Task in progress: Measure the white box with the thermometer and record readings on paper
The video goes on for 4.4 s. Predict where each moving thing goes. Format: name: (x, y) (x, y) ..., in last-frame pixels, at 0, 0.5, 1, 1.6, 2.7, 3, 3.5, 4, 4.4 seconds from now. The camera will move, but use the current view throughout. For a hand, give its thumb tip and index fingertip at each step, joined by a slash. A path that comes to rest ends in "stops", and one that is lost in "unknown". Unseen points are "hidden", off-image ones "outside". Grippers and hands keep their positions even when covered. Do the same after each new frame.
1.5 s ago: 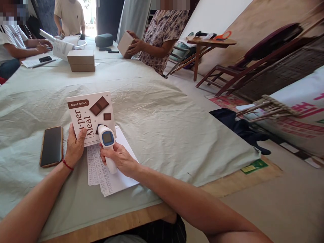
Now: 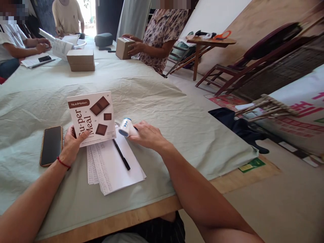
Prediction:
black pen: (121, 155) (121, 155) (113, 158) (125, 142) (126, 146) stops
left hand: (90, 131)/(82, 125) (87, 131)/(76, 119) unknown
right hand: (130, 136)/(131, 133) (117, 147)/(118, 145) (114, 152)/(104, 150) (110, 138)/(108, 141) (109, 148)/(110, 149) stops

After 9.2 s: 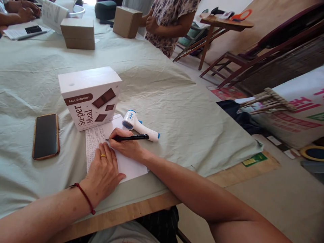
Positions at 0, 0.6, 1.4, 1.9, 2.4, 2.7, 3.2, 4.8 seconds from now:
white Super Meal box: (90, 99) (90, 99) (90, 99) (90, 99) (87, 96) (85, 95) (88, 101) (93, 103)
white and blue infrared thermometer: (140, 127) (140, 127) (140, 127) (140, 127) (140, 127) (140, 127) (140, 127) (123, 134)
black pen: (127, 138) (127, 138) (127, 139) (117, 152) (113, 159) (111, 160) (91, 155) (91, 155)
left hand: (121, 172)/(111, 147) (121, 173)/(111, 147) (121, 173)/(111, 147) (106, 156)/(101, 153) unknown
right hand: (112, 139)/(115, 142) (112, 138)/(116, 141) (112, 138)/(115, 141) (118, 135)/(110, 135) (110, 156)/(105, 143) (108, 159)/(104, 143) (112, 147)/(112, 138) (121, 144)/(118, 145)

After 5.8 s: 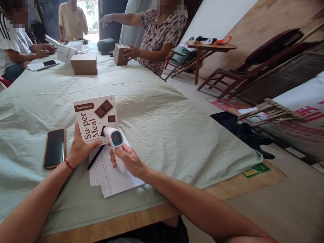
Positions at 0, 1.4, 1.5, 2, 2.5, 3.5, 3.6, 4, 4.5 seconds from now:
white and blue infrared thermometer: (116, 145) (135, 126) (135, 125) (133, 126) (133, 131) (137, 137) stops
black pen: (96, 157) (96, 157) (96, 157) (96, 157) (96, 157) (101, 163) (102, 164) (129, 171) (123, 142)
right hand: (112, 150)/(112, 150) (130, 130)/(131, 129) (131, 130)/(131, 129) (132, 132)/(133, 129) (127, 137)/(120, 144) (111, 152)/(110, 156) (111, 152)/(111, 156) (119, 158)/(117, 162) (114, 148)/(113, 146)

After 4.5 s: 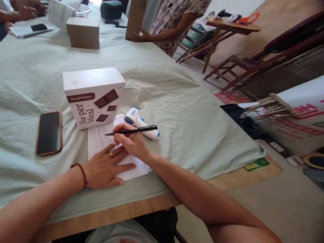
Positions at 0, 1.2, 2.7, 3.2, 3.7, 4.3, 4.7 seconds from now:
black pen: (132, 130) (129, 138) (130, 137) stops
right hand: (115, 136)/(114, 134) (114, 139)/(116, 142) stops

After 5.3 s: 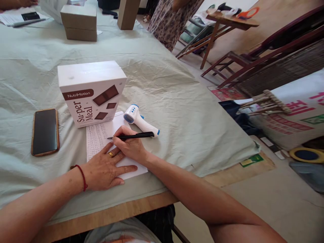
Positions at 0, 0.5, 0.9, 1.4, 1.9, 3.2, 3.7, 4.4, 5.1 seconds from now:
white Super Meal box: (92, 94) (92, 94) (92, 94) (92, 94) (92, 94) (99, 102) stops
white and blue infrared thermometer: (141, 122) (141, 122) (141, 122) (141, 122) (141, 122) (137, 117) (134, 130) (123, 134) (119, 134)
black pen: (131, 136) (132, 135) (132, 135) (124, 142) (129, 167) stops
right hand: (115, 137)/(117, 140) (117, 136)/(119, 139) (116, 136)/(119, 140) (122, 133)/(112, 131) (119, 156)/(118, 142) (136, 125)/(136, 119) (129, 134)/(118, 129) (114, 140)/(111, 138) (108, 144)/(106, 138)

